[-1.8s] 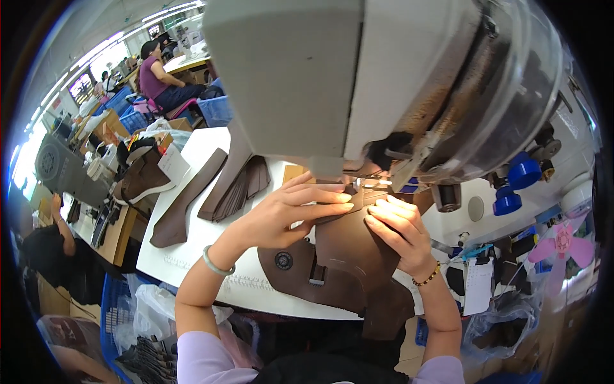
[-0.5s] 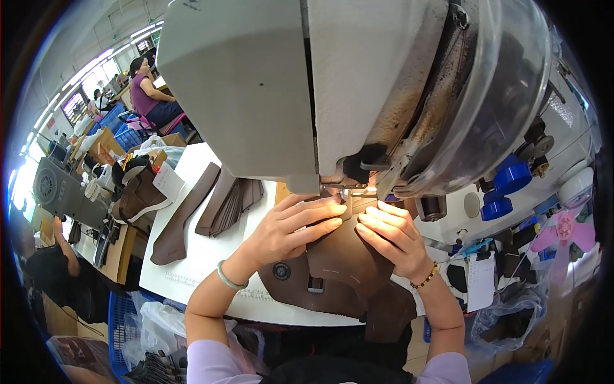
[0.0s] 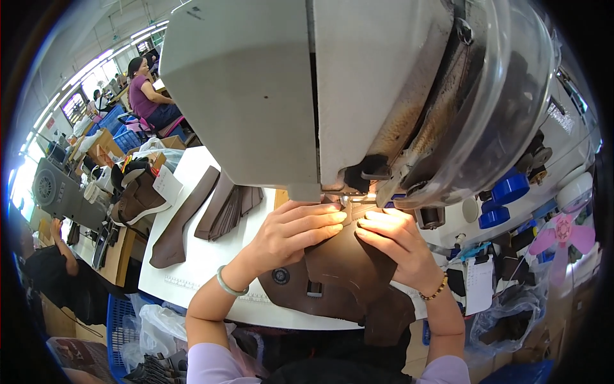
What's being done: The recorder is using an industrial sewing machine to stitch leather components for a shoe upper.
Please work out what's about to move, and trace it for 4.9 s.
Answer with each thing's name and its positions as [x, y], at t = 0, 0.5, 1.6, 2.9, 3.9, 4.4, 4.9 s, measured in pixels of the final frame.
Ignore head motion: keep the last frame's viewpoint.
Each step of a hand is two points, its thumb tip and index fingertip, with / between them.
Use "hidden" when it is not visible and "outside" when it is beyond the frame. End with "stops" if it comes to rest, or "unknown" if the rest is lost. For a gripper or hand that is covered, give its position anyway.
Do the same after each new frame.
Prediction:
right hand: [387, 247]/[366, 232] [402, 191]/[399, 211] [397, 258]/[378, 222] [375, 236]/[362, 215] [371, 246]/[363, 233] [368, 242]/[367, 236] [368, 244]/[360, 236]

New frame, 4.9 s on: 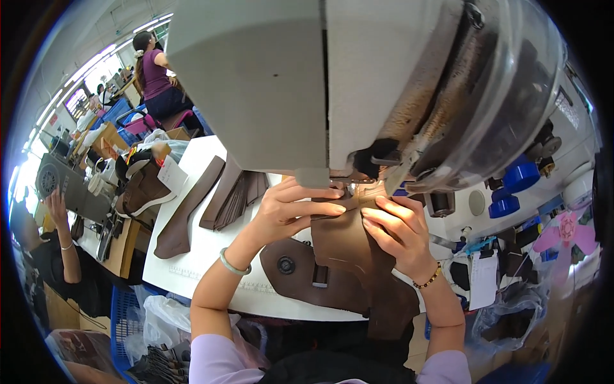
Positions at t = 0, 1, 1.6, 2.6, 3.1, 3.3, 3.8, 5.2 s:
left hand: [317, 219]/[337, 210] [312, 220]/[341, 204] [311, 219]/[344, 209] [325, 222]/[343, 204] [325, 222]/[340, 203] [324, 220]/[340, 201] [297, 208]/[316, 195] [321, 185]/[328, 177]
right hand: [374, 235]/[367, 226] [381, 238]/[366, 222] [381, 236]/[366, 220] [377, 233]/[366, 216] stops

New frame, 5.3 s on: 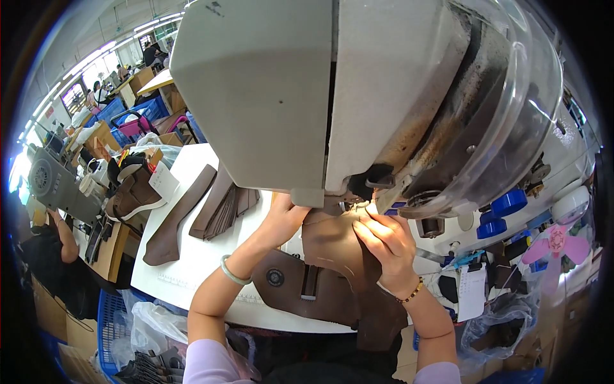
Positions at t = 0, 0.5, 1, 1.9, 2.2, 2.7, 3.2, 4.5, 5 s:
left hand: [313, 198]/[319, 191] [312, 196]/[314, 193] [316, 197]/[319, 193] [314, 200]/[319, 200] [318, 196]/[324, 192] [316, 194]/[327, 190] [315, 196]/[323, 196] [322, 193]/[331, 186] [320, 192]/[329, 188]
right hand: [361, 246]/[358, 226] [370, 245]/[355, 225] [369, 242]/[355, 224] [570, 237]/[581, 225] [585, 193]/[582, 185] [587, 193]/[580, 186] [587, 190]/[582, 183] [591, 202]/[587, 196] [593, 200]/[587, 195]

